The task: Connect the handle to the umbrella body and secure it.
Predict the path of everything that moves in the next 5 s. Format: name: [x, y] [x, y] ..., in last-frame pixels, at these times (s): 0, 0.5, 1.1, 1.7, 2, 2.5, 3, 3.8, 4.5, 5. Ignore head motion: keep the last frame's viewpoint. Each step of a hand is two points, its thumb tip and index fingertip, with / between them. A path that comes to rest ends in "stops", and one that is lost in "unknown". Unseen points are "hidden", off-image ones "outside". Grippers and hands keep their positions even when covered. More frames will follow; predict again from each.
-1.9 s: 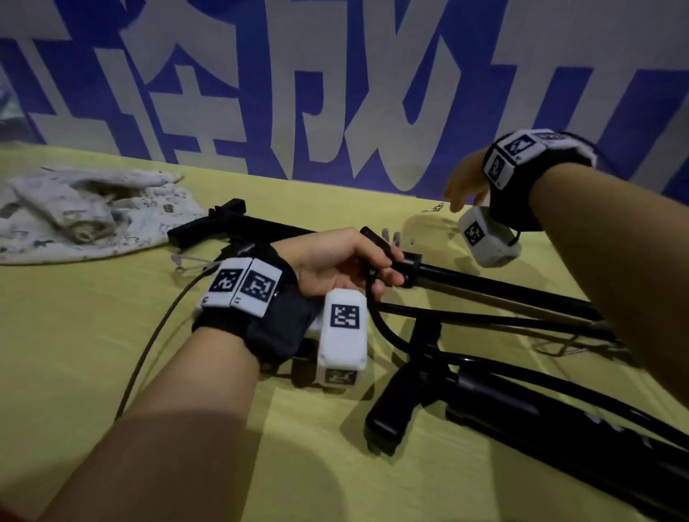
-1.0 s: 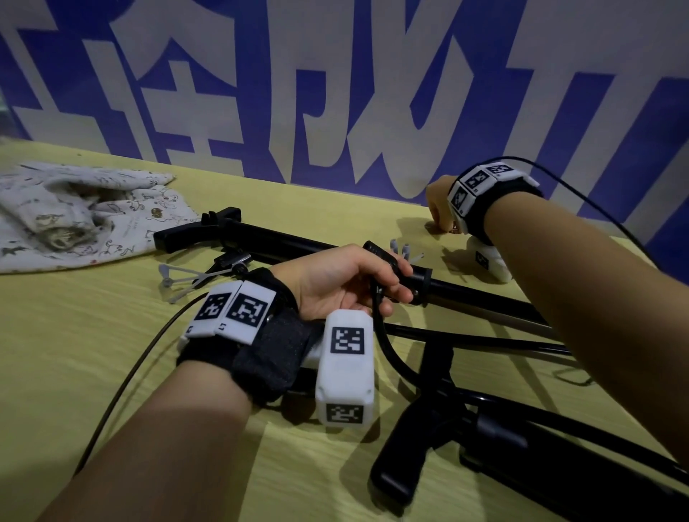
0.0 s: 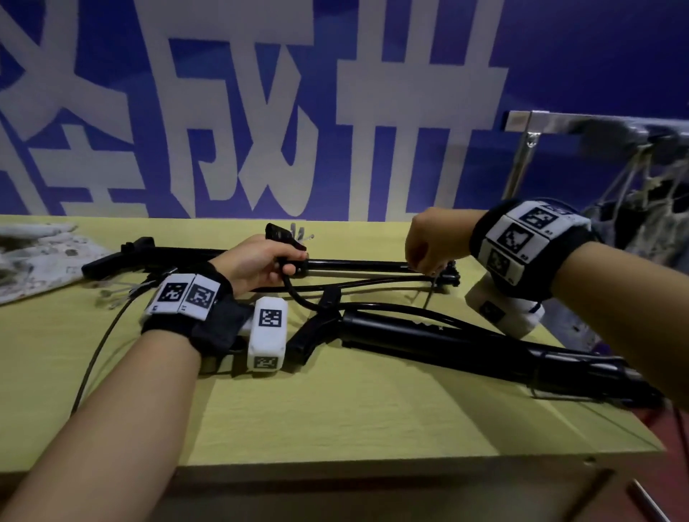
black hand pump with hose: [463, 348] [483, 371] [482, 373] [445, 373] [428, 369] [352, 346] [355, 343] [352, 345] stops
small metal inflation needle: hidden hidden [493, 290] [338, 232] [357, 222] [355, 231] [349, 239] [349, 244] hidden hidden
left hand: [304, 254]/[312, 253] [313, 230]/[328, 244] [313, 240]/[327, 249] [320, 237]/[333, 240] [331, 224]/[338, 237] [322, 237]/[326, 251] [323, 243]/[326, 256] [332, 254]/[330, 269] stops
right hand: [416, 270]/[411, 270] [505, 295]/[508, 294] [501, 297]/[503, 295] [344, 214]/[338, 227] [371, 213]/[361, 214] [359, 220]/[357, 228] [354, 231]/[351, 234] [356, 235]/[337, 240] [335, 244]/[333, 243] [338, 243]/[327, 248]

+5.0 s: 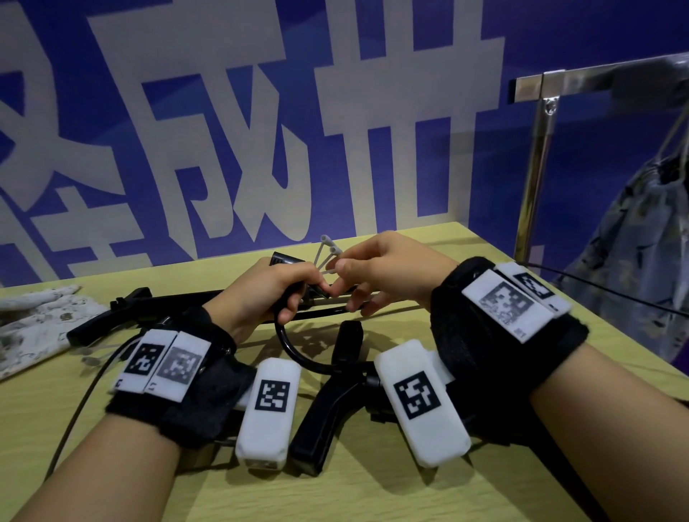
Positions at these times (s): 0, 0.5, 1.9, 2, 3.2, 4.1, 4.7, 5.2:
black hand pump with hose: [368, 390] [368, 392] [370, 392] [371, 392] [497, 429] outside [524, 435] [372, 332]
left hand: [324, 277]/[326, 294] [334, 286]/[333, 300] [321, 271]/[324, 294] [321, 273]/[325, 294] [269, 301]/[284, 276] [372, 353]/[369, 335] [296, 308]/[305, 283] [106, 342]/[122, 340]
right hand: [331, 264]/[322, 272] [335, 276]/[334, 296] [345, 272]/[338, 289] [342, 283]/[346, 293] [417, 448]/[406, 414] [394, 474]/[407, 378] [390, 457]/[400, 391] [279, 335]/[310, 305]

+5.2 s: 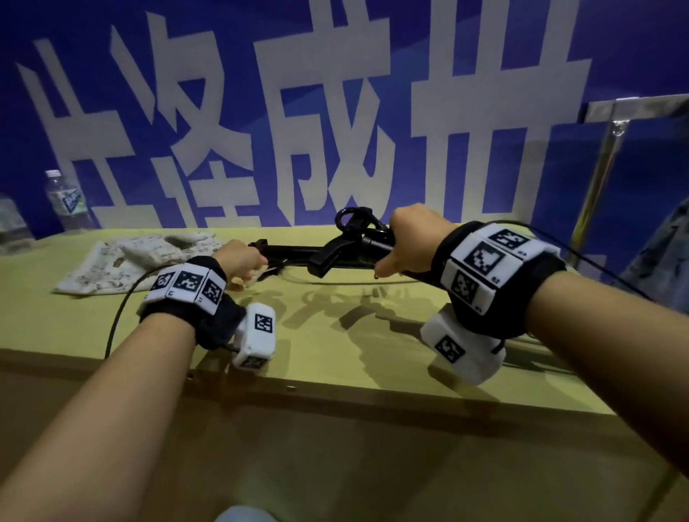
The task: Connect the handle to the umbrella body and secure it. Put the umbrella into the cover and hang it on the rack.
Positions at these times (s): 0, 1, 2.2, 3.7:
black hand pump with hose: [431, 274] [377, 256] [528, 205] [664, 344]
cream animal-print drawstring bag: [124, 267] [124, 263] [366, 170] [399, 368]
left hand: [259, 264]/[265, 266] [197, 273]/[195, 276] [334, 75]/[326, 43] [431, 328]/[414, 328]
right hand: [373, 269]/[395, 252] [334, 248]/[350, 228] [455, 176]/[487, 154] [552, 240]/[571, 254]

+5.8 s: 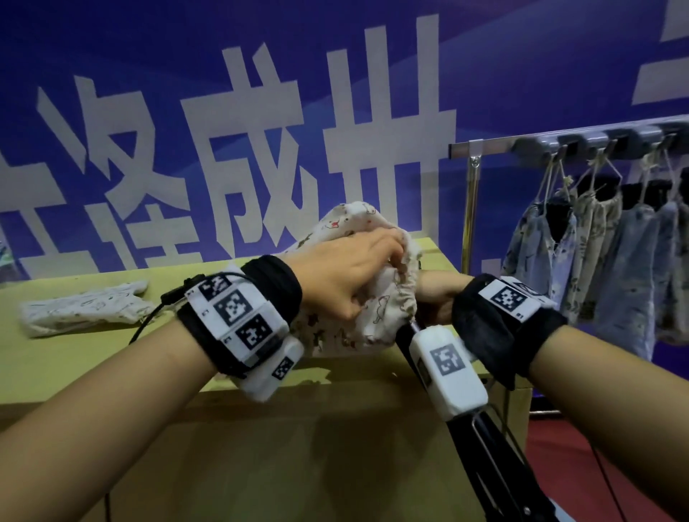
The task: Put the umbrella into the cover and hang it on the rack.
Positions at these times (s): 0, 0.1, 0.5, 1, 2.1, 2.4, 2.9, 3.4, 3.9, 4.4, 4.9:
black hand pump with hose: hidden [442, 376] [427, 320] [457, 232] [612, 23] [610, 94] [578, 181] [589, 224] [568, 237] [594, 243] [594, 250]
cream animal-print drawstring bag: [350, 285] [345, 274] [325, 233] [325, 212] [624, 226] [669, 255] [657, 316] [616, 351] [606, 347] [605, 358] [613, 390]
left hand: [366, 300]/[404, 253] [369, 302]/[410, 238] [388, 248]/[381, 239] [382, 192]/[365, 180] [622, 149]/[620, 141] [643, 189]/[647, 174] [609, 234]/[609, 223] [595, 277]/[581, 248] [583, 274]/[577, 263] [602, 287]/[592, 273] [599, 301]/[606, 287]

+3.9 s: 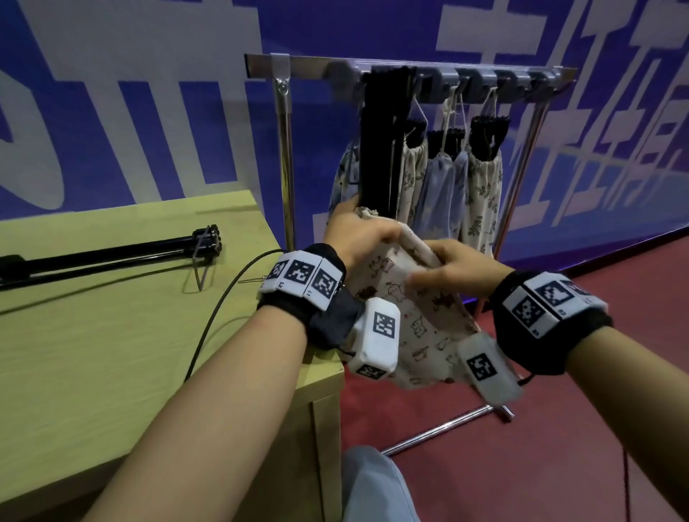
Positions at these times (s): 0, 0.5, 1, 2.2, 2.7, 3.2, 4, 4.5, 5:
black hand pump with hose: [379, 188] [403, 196] [402, 204] [398, 225] [480, 199] [490, 192] [424, 259] [408, 248] [435, 233]
cream animal-print drawstring bag: [415, 312] [414, 326] [421, 353] [413, 363] [421, 335] [427, 316] [440, 350] [444, 346] [442, 353]
left hand: [394, 232]/[388, 220] [411, 246]/[402, 232] [408, 265]/[414, 248] [373, 236]/[378, 251] [380, 259]/[402, 271] [373, 246]/[387, 259] [381, 275]/[384, 285] [380, 264]/[403, 272] [393, 253]/[435, 226]
right hand: [403, 283]/[402, 274] [443, 280]/[398, 261] [438, 296]/[428, 289] [403, 243]/[394, 242] [457, 243]/[464, 243] [466, 239]/[474, 239] [519, 272]/[510, 271] [514, 259]/[505, 255] [512, 272]/[494, 258]

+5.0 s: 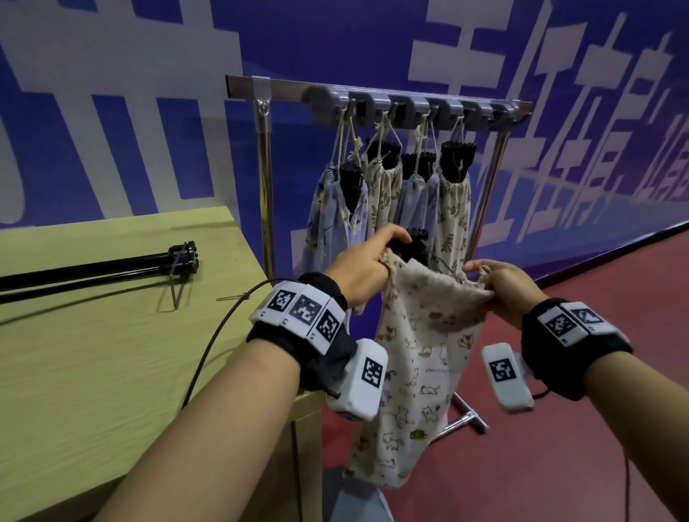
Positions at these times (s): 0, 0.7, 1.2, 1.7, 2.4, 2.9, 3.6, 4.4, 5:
black hand pump with hose: [411, 250] [391, 278] [387, 288] [378, 299] [412, 314] [426, 293] [447, 275] [447, 293] [432, 256]
cream animal-print drawstring bag: [420, 366] [421, 364] [387, 386] [400, 376] [423, 385] [406, 374] [407, 337] [442, 363] [412, 326]
left hand: [372, 269]/[411, 243] [371, 293]/[402, 305] [372, 288]/[374, 302] [367, 285]/[366, 296] [386, 298]/[423, 307] [377, 275]/[389, 288] [373, 254]/[348, 282] [365, 303]/[364, 318] [361, 284]/[350, 291]
right hand: [482, 287]/[466, 273] [459, 281]/[451, 283] [424, 298]/[425, 304] [426, 315]/[439, 326] [415, 280]/[410, 271] [422, 288]/[435, 283] [434, 269]/[458, 258] [429, 280]/[452, 263] [420, 241]/[441, 222]

